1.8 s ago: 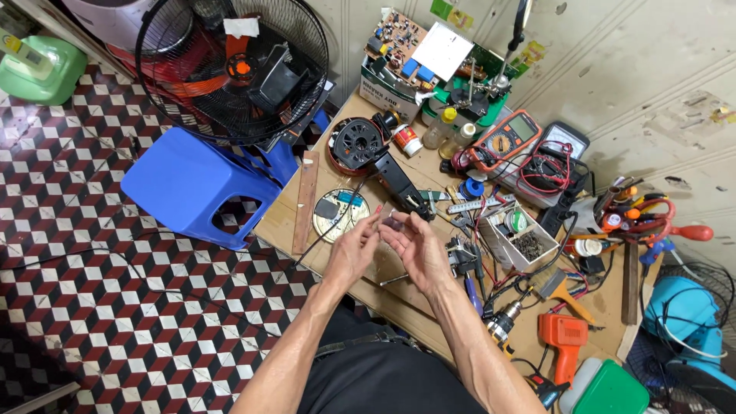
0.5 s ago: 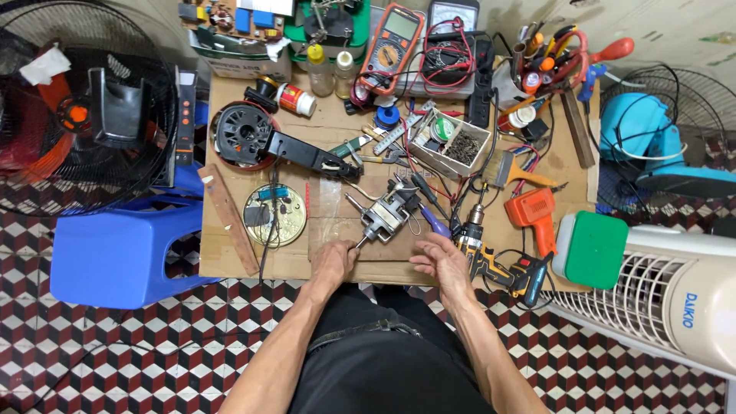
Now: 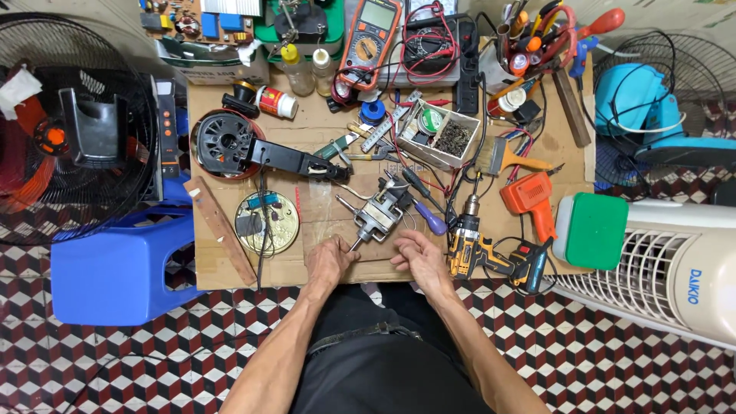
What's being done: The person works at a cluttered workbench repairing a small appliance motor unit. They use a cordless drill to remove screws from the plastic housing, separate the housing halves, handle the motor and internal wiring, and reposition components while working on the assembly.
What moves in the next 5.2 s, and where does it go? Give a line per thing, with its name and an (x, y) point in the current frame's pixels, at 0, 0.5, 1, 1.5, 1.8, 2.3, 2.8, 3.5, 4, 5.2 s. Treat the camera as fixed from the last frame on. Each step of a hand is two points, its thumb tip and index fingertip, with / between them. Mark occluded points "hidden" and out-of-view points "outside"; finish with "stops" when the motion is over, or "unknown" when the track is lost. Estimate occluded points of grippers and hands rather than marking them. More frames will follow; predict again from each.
metal fan motor with shaft: (378, 215) (384, 214) (390, 213) (386, 216) (379, 217) (381, 215) (389, 211) (394, 205) (394, 205) (386, 208)
left hand: (357, 255)/(344, 252) (354, 251)/(349, 250) (342, 259)/(334, 258) (345, 259)/(344, 257) (342, 259)/(347, 263) (345, 265)/(343, 265) (343, 261)/(346, 264) (346, 260)/(345, 262) (338, 255)/(339, 257) (323, 236)/(331, 240)
right hand: (403, 244)/(400, 233) (410, 253)/(406, 233) (396, 258)/(385, 218) (398, 256)/(390, 217) (398, 255)/(387, 217) (397, 255)/(385, 219) (403, 248)/(409, 213) (396, 251)/(406, 213) (395, 253)/(405, 215) (436, 254)/(457, 220)

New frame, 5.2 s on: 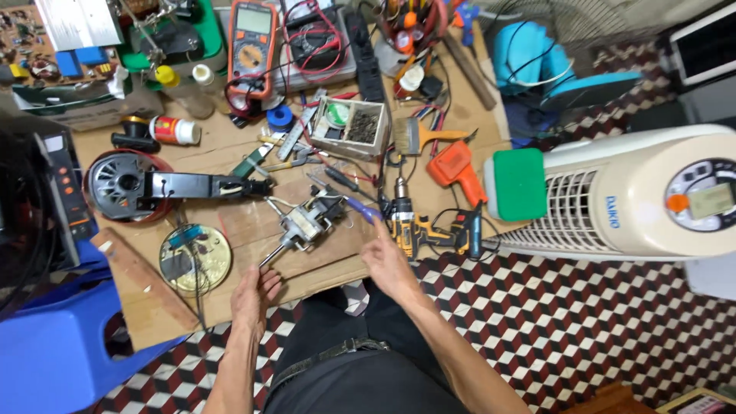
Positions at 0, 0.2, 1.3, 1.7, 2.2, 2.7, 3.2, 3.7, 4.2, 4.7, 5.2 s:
white divided box of screws: (348, 124) (348, 124) (348, 124) (348, 124) (348, 124) (348, 124) (348, 124) (348, 124) (349, 131) (366, 133) (365, 135)
left hand: (253, 268)/(266, 269) (256, 267)/(264, 265) (297, 230)/(300, 232) (299, 236)/(300, 240) (293, 242)/(295, 244) (291, 238)/(292, 241) (289, 238)/(295, 238) (298, 229)/(303, 235) (295, 246)/(298, 249) (284, 247)/(288, 253) (286, 241)/(288, 246)
right hand: (364, 256)/(377, 218) (409, 237)/(419, 207) (486, 189)/(529, 158) (478, 195)/(516, 156) (353, 196)/(355, 172) (326, 210)/(328, 185) (374, 161)/(374, 159) (435, 105)/(434, 91) (376, 119)/(379, 96) (392, 125)/(390, 111) (393, 124)/(386, 111)

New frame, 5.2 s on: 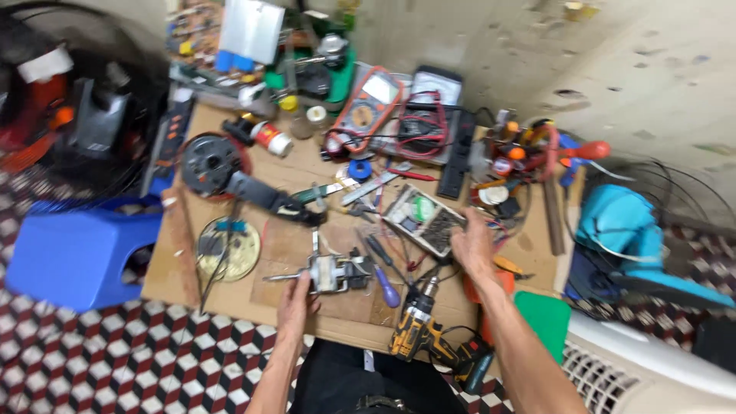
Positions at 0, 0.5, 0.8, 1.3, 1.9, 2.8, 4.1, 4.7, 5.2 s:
left hand: (304, 277)/(305, 277) (302, 272)/(303, 274) (298, 269)/(291, 273) (453, 194)/(434, 174) (507, 147)/(504, 127) (533, 200)/(514, 156) (258, 269)/(255, 251) (307, 277)/(298, 256) (318, 282)/(301, 263)
right hand: (457, 227)/(457, 210) (448, 231)/(456, 205) (513, 234)/(526, 220) (551, 155)/(574, 133) (548, 164)/(562, 139) (539, 170)/(545, 148) (440, 237)/(462, 228) (416, 270)/(403, 245) (450, 215)/(449, 214)

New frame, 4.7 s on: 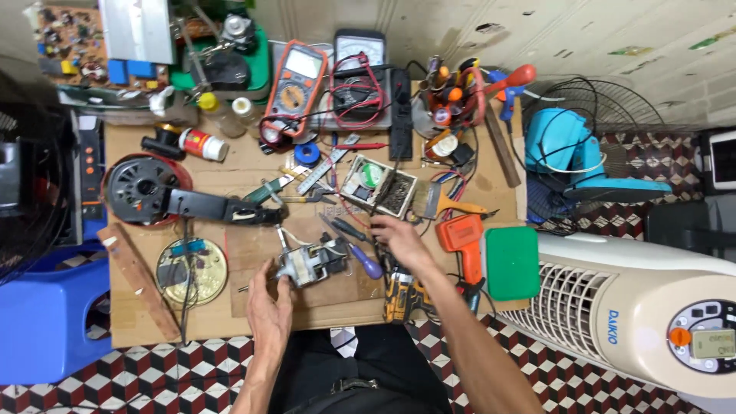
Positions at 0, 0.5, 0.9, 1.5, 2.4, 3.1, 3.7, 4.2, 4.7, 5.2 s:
metal fan motor with shaft: (305, 265) (308, 262) (308, 262) (308, 262) (308, 262) (309, 261) (290, 285) (286, 283) (287, 277) (299, 273)
white divided box of screws: (379, 186) (383, 184) (397, 174) (454, 178) (386, 175) stops
purple-handled screwdriver: (367, 262) (367, 262) (367, 262) (367, 262) (367, 262) (357, 250) (371, 247) (361, 251) (366, 259) (368, 261)
black-handled soldering iron: (348, 229) (348, 229) (348, 229) (348, 229) (348, 229) (348, 226) (360, 217) stops
left hand: (284, 279)/(269, 261) (297, 281)/(274, 267) (287, 288)/(264, 278) (279, 296)/(258, 284) (288, 291)/(262, 268) (307, 284)/(285, 242) (286, 310)/(270, 269) (276, 309)/(269, 265) (274, 301)/(276, 257) (286, 296)/(285, 253)
right hand: (390, 241)/(372, 221) (408, 179)/(407, 179) (428, 175)/(426, 181) (489, 176)/(485, 175) (423, 164)/(432, 137) (361, 261)/(364, 240) (370, 257)/(381, 247) (361, 260)/(372, 252) (364, 265)/(374, 258) (353, 279)/(354, 262)

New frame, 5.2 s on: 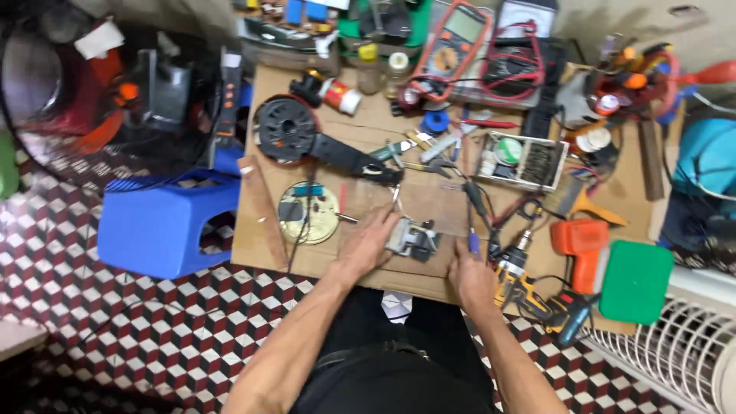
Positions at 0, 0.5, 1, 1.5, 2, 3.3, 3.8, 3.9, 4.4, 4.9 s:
long black plastic housing: (351, 160) (351, 160) (359, 160) (358, 169) (332, 190) (308, 185) stops
purple-handled screwdriver: (474, 244) (452, 247) (463, 236) (463, 241) stops
round vented metal motor cover: (284, 128) (284, 128) (284, 128) (284, 128) (284, 128) (271, 123) (210, 146) (214, 148) (226, 158) (238, 154)
white zip tie: hidden hidden hidden hidden hidden hidden (309, 143) (300, 140) (305, 154) (310, 164)
left hand: (387, 256)/(398, 214) (295, 231)/(278, 212) (333, 170)/(325, 129) (341, 166)/(348, 152) (321, 198)/(328, 177) (253, 132)/(249, 127) (194, 169)/(200, 166) (198, 169)/(203, 167) (210, 177)/(213, 174) (221, 171)/(224, 170)
right hand: (451, 258)/(455, 241) (445, 257)/(464, 234) (450, 247)/(471, 224) (450, 224)/(462, 203) (407, 163)/(407, 150) (335, 116)/(343, 117) (306, 119)/(313, 123) (296, 113)/(296, 103) (307, 157)/(323, 159) (313, 151)/(319, 162)

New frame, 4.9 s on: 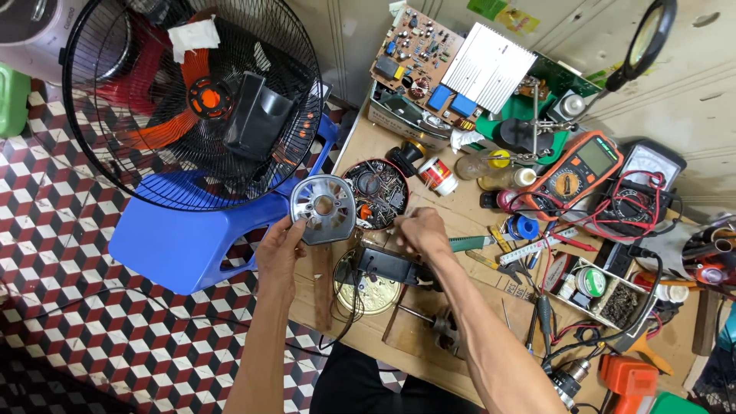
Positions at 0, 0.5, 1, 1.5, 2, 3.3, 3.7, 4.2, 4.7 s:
round vented metal motor cover: (323, 207) (368, 189) (387, 194) stops
white zip tie: (391, 232) (469, 221) (471, 230) (479, 247) (485, 249) (494, 248) (531, 303) (493, 345) (467, 391)
spare white zip ties: hidden hidden hidden hidden hidden hidden (449, 197) (431, 196) (431, 196)
left hand: (302, 223)/(301, 217) (348, 196)/(345, 191) (468, 252)/(469, 248) (478, 251)/(482, 246) (495, 277)/(496, 262) (496, 263)/(497, 257) (454, 212)/(451, 211) (479, 326)/(481, 309) (472, 389)/(461, 359)
right hand: (398, 221)/(400, 232) (443, 240)/(446, 243) (466, 268)/(457, 265) (501, 291)/(494, 277) (506, 291)/(503, 282) (521, 293)/(514, 291) (546, 334)/(538, 332) (495, 380)/(485, 376) outside

